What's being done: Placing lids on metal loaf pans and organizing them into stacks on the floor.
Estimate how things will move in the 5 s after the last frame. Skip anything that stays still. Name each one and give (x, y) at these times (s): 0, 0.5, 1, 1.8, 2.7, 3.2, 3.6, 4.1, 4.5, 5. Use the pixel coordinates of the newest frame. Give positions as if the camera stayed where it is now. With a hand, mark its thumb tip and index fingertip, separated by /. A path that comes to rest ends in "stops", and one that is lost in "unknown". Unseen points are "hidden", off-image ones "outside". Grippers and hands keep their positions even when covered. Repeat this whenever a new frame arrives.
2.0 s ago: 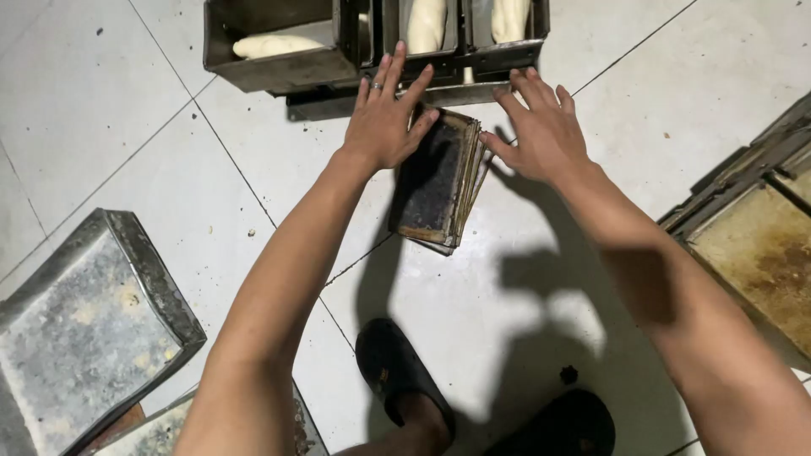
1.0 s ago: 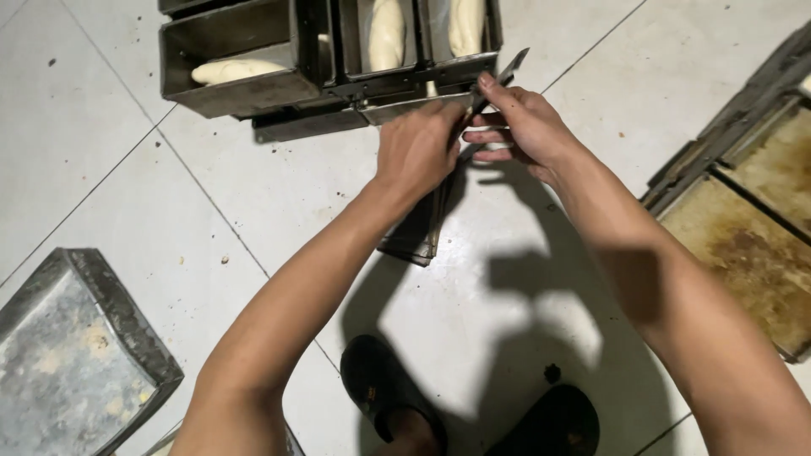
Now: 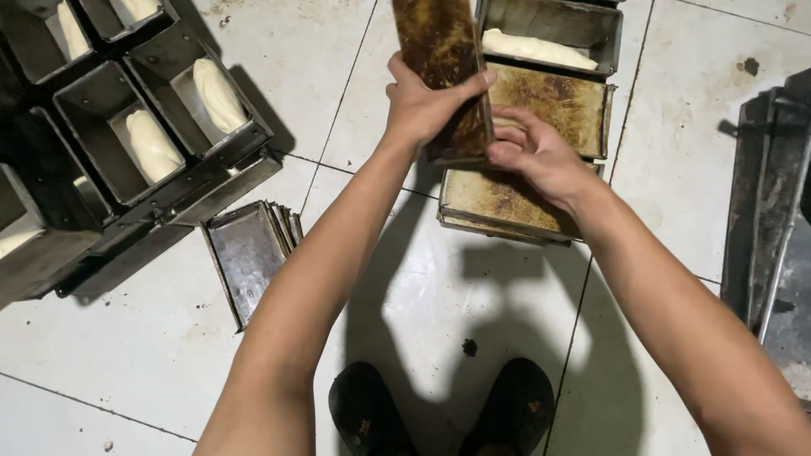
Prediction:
dark brown stained metal lid: (441, 70) (492, 92) (464, 113) (437, 8) (461, 19) (478, 15) (532, 21) (555, 30) (587, 29) (587, 29)
left hand: (492, 79)/(416, 55) (490, 166)/(457, 19) (445, 178)/(475, 60) (418, 64)/outside (444, 69)/outside outside outside outside (370, 49)/(339, 22) (207, 273)/(180, 260)
right hand: (491, 152)/(486, 111) (548, 93)/(547, 101) (531, 101)/(540, 113) (537, 53)/outside (529, 2)/outside unknown

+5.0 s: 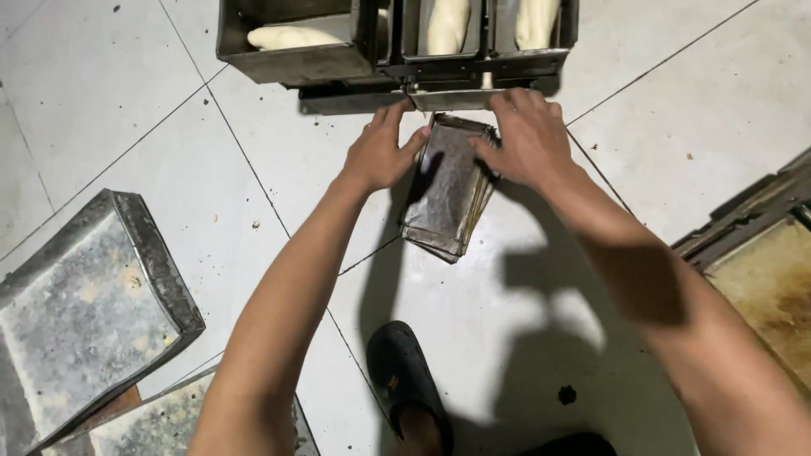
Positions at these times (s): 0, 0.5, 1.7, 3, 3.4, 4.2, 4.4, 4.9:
golden stained metal lid: (445, 184) (443, 176) (477, 159) outside outside outside outside outside
left hand: (428, 128)/(406, 99) (416, 168)/(407, 163) (449, 135)/(446, 128) outside outside outside outside outside
right hand: (481, 137)/(498, 101) (494, 134)/(509, 105) (532, 136)/(551, 105) outside outside outside outside outside

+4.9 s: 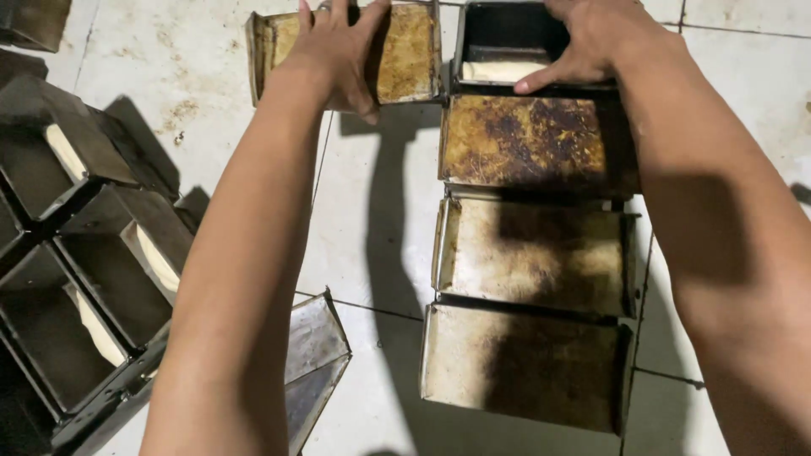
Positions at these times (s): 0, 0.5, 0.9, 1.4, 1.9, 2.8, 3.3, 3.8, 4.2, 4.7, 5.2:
golden stained metal lid: (355, 54) (375, 43) (366, 39) (379, 32) (395, 53) (413, 18) (437, 13) (500, 30) (526, 30) (556, 29) (495, 92)
left hand: (366, 122)/outside (367, 112)/(417, 4) (361, 104)/outside (371, 106)/(438, 4) (397, 123)/(438, 2) outside outside outside outside (529, 11)/outside (283, 182)/(233, 154)
right hand: (525, 94)/(543, 2) (508, 119)/(527, 12) (509, 122)/(525, 14) (510, 125)/(525, 18) (512, 122)/(527, 12) (585, 3)/(609, 41) (546, 27)/(615, 44) (540, 37)/(616, 54) (612, 42)/(613, 56) (637, 32)/(631, 43) (400, 121)/(414, 97)

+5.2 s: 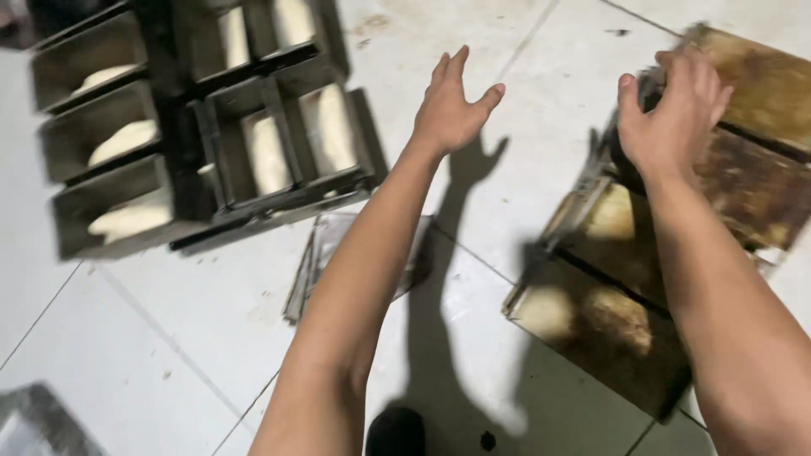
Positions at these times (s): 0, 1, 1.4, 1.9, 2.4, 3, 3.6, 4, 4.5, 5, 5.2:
strip of joined loaf pans with dough: (101, 120) (101, 120) (142, 165) (126, 188) (109, 168) (187, 119) (714, 149) (689, 174) (699, 165) stops
pale metal lid with dark speckles: (348, 243) (348, 243) (348, 243) (348, 243) (348, 243) (348, 243) (348, 243) (348, 243) (348, 243) (390, 210) (390, 207)
left hand: (495, 92)/(460, 52) (79, 216)/(29, 231) (113, 231)/(115, 235) (37, 267)/(109, 264) (100, 283)/(77, 248) (155, 257)/(124, 196) (539, 263)/(566, 175) (537, 263)/(581, 200) (487, 189)/(490, 141) (363, 223)/(364, 181) (351, 226)/(348, 183)
right hand: (631, 80)/(657, 64) (130, 192)/(186, 163) (181, 185)/(216, 168) (172, 202)/(202, 177) (174, 201)/(206, 179) (251, 173)/(271, 164) (731, 298)/(723, 288) (700, 302)/(721, 291) (619, 244)/(673, 210) (411, 241)/(409, 207) (413, 242)/(411, 218)

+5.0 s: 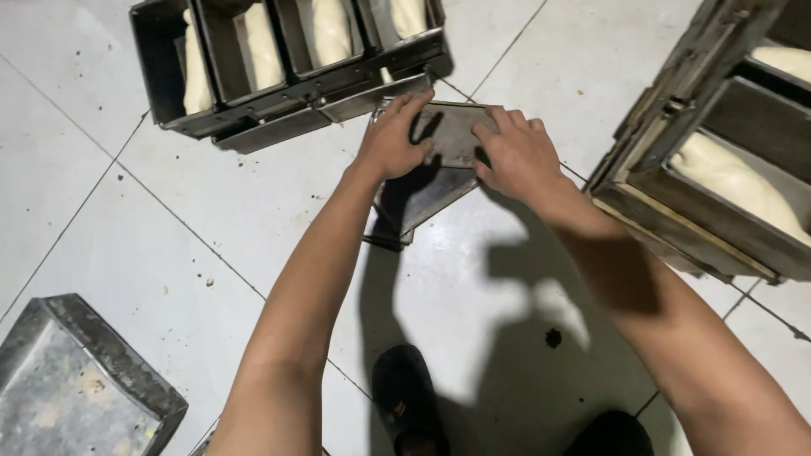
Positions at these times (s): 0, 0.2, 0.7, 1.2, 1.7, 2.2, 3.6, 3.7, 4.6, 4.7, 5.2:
pale metal lid with dark speckles: (450, 134) (446, 133) (448, 103) (589, 63) (630, 121) (566, 82) (634, 111) (647, 111) (804, 173) (795, 184) (761, 185)
left hand: (424, 146)/(429, 94) (410, 148)/(410, 97) (373, 91)/(347, 65) (646, 64)/outside (551, 189)/(731, 56) (536, 156)/(666, 25) (600, 194)/(755, 70) (641, 193)/(772, 42) outside/(770, 19) outside/(777, 23) outside/(740, 42)
right hand: (482, 167)/(482, 126) (472, 173)/(472, 145) (480, 135)/(485, 134) (646, 128)/(650, 125) (807, 117)/(787, 104) (699, 230)/outside (708, 241)/outside (740, 235)/outside outside outside outside

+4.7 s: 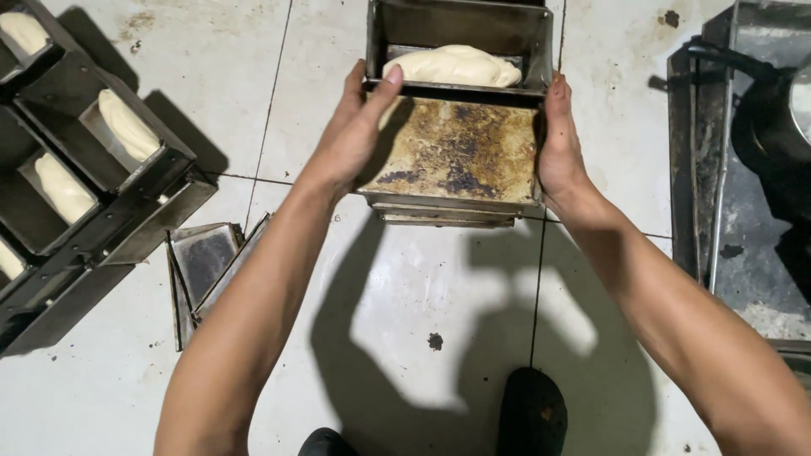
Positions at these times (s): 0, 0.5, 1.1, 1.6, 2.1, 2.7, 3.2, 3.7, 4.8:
rusty mottled metal lid: (241, 269) (241, 269) (241, 269) (265, 282) (221, 255) (267, 47) (280, 31) (275, 29) (428, 28)
left hand: (396, 71)/(359, 59) (386, 88)/(359, 76) (213, 242)/(163, 210) (184, 287)/(148, 264) (249, 313)/(181, 186) (286, 127)/outside (280, 109)/outside (267, 101)/outside outside
right hand: (562, 86)/(543, 60) (534, 96)/(543, 75) (258, 239)/(238, 210) (306, 274)/(301, 269) (224, 215)/(242, 203) (471, 81)/outside (474, 103)/outside (472, 104)/(480, 1) outside

